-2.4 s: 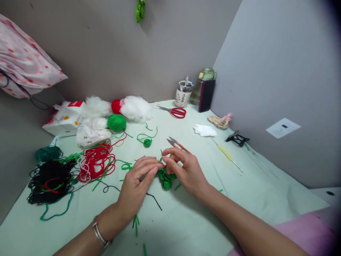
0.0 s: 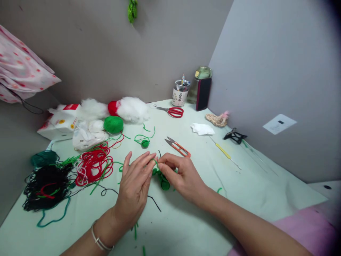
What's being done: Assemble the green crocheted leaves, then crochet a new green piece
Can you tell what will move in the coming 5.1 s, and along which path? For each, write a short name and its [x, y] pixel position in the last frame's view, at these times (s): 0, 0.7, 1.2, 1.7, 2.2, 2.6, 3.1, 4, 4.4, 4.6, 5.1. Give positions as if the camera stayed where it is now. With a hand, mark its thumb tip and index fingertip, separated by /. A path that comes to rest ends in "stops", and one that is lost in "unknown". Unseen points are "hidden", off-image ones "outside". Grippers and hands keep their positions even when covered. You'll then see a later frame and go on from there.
left hand: [148, 172]/[160, 163] [150, 171]/[161, 163] [152, 172]/[159, 166] [152, 172]/[160, 166] [151, 169]/[156, 170] [149, 169]/[154, 170] [148, 169]/[154, 170] [150, 169]/[157, 165] [152, 170]/[159, 162] [152, 170]/[158, 167] [151, 169]/[156, 170]

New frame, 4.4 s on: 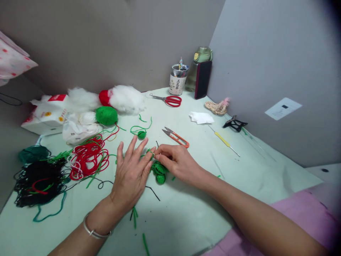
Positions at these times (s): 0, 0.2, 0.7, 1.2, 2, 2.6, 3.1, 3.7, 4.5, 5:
sewing needle: [155, 156] [152, 158] [151, 158] [150, 160] [153, 159] [153, 156] [152, 154] [154, 146] [150, 152] [149, 155]
left hand: [149, 161]/[156, 153] [149, 162]/[155, 157] [147, 160]/[153, 161] [147, 161]/[152, 162] [147, 162]/[152, 162] [148, 161]/[153, 157] [147, 160]/[153, 156] [152, 160]/[155, 160] [144, 154]/[149, 152] [144, 159]/[151, 159]
right hand: [158, 156]/[155, 163] [157, 159]/[154, 166] [155, 160]/[154, 167] [155, 162]/[155, 169] [157, 161]/[154, 169] [160, 156]/[158, 163] [157, 156]/[156, 161] [156, 151]/[157, 156] [154, 154]/[149, 156] [152, 156]/[145, 159]

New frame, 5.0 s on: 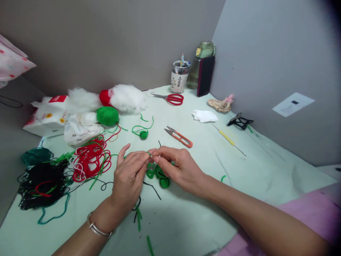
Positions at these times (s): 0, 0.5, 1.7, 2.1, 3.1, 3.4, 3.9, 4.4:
left hand: [147, 160]/[154, 160] [148, 160]/[156, 158] [148, 160]/[156, 153] [151, 162]/[157, 151] [152, 164]/[158, 157] [152, 163]/[157, 159] [145, 155]/[147, 154] [149, 153]/[150, 157]
right hand: [155, 158]/[148, 160] [156, 158]/[152, 166] [159, 156]/[160, 165] [162, 156]/[163, 163] [161, 157]/[159, 164] [160, 158]/[159, 164] [157, 156]/[158, 162] [155, 156]/[154, 159]

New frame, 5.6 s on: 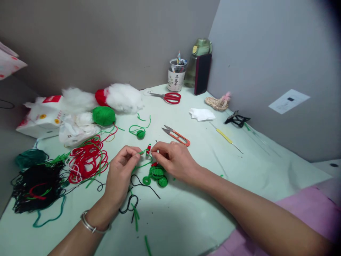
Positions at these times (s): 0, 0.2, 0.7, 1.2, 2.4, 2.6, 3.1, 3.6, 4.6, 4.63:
green crocheted figure: [158, 174] [158, 174] [158, 174] [158, 174] [158, 174] [159, 173] [153, 171] [150, 164] [143, 159] [143, 159]
small red and green crocheted piece with yarn tail: [149, 149] [148, 151] [152, 158] [155, 156] [167, 144] [167, 138] [176, 149] hidden hidden hidden
sewing needle: [150, 152] [152, 151] [161, 147] [156, 148] [167, 128] [172, 120] [166, 125] [154, 144] hidden hidden
left hand: [140, 153]/[138, 158] [138, 153]/[134, 158] [152, 159]/[152, 157] [152, 159]/[157, 153] [151, 161]/[151, 153] [157, 175]/[161, 165] [148, 164]/[150, 158] [145, 156]/[144, 154] [141, 153]/[137, 149] [141, 153]/[137, 150]
right hand: [154, 154]/[153, 158] [155, 152]/[154, 157] [154, 151]/[155, 153] [154, 147]/[159, 149] [168, 130]/[168, 130] [172, 128]/[171, 126] [168, 132]/[168, 135] [155, 152]/[160, 153] [149, 175]/[149, 179] [148, 175]/[149, 178]

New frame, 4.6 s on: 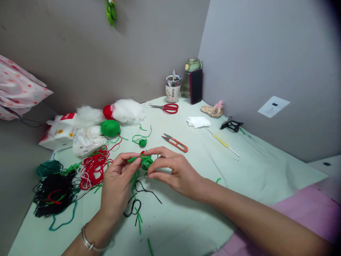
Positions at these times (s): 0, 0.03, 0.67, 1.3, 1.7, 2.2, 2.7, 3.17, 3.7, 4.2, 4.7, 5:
green crocheted figure: [144, 164] [144, 164] [142, 168] [142, 171] [143, 174] [145, 176] [147, 176] [147, 178] [147, 178] [146, 178] [144, 172] [145, 171]
small red and green crocheted piece with yarn tail: hidden hidden [168, 173] [169, 171] [178, 162] [171, 161] [170, 165] [169, 166] [162, 168] [155, 169] [149, 170] [149, 170]
sewing needle: hidden hidden [156, 147] [156, 147] [161, 147] [161, 147] [155, 155] [154, 158] [152, 161] [150, 162] [149, 163] [150, 165]
left hand: [142, 159]/[139, 156] [142, 159]/[139, 156] [139, 155]/[140, 156] [145, 159]/[144, 163] [144, 156]/[147, 160] [147, 158]/[150, 162] [150, 161]/[153, 163] [149, 161]/[154, 164] [151, 161]/[154, 165] [151, 162]/[148, 167] stops
right hand: [149, 178]/[149, 181] [148, 177]/[149, 180] [156, 155]/[159, 157] [156, 154]/[159, 156] [160, 148]/[162, 148] [161, 143]/[162, 148] [156, 153]/[156, 156] [156, 155]/[155, 160] [156, 158]/[153, 162] [154, 161]/[152, 165] [154, 162]/[155, 169] [156, 164]/[156, 171]

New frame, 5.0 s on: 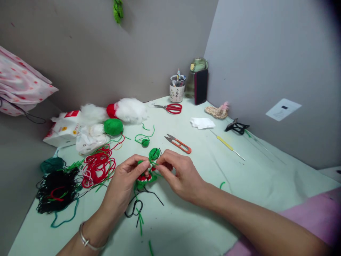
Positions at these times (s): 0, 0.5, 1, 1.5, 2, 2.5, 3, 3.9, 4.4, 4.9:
green crocheted figure: [148, 172] [151, 181] [153, 180] [155, 182] [153, 184] [153, 180] [151, 179] [150, 179] [153, 184] [155, 186]
small red and green crocheted piece with yarn tail: [152, 171] [160, 186] [157, 181] [157, 182] [153, 183] [153, 176] [151, 177] [150, 177] [154, 184] [156, 184]
sewing needle: [153, 166] [156, 174] [161, 182] [160, 162] [157, 166] [158, 161] [159, 160] [161, 156] hidden hidden
left hand: [152, 161]/[151, 166] [161, 172]/[161, 174] [160, 171]/[159, 175] [160, 172]/[154, 178] [158, 172]/[149, 179] [156, 164]/[157, 173] [155, 165]/[153, 173] [156, 165]/[152, 173] [159, 169]/[156, 171] [157, 169]/[154, 173]
right hand: [159, 165]/[159, 172] [159, 165]/[148, 168] [156, 170]/[154, 171] [158, 162]/[161, 165] [154, 164]/[158, 168] [157, 159]/[159, 161] [159, 165]/[160, 164] [164, 159]/[163, 157] [158, 171]/[159, 170] [159, 171]/[158, 170]

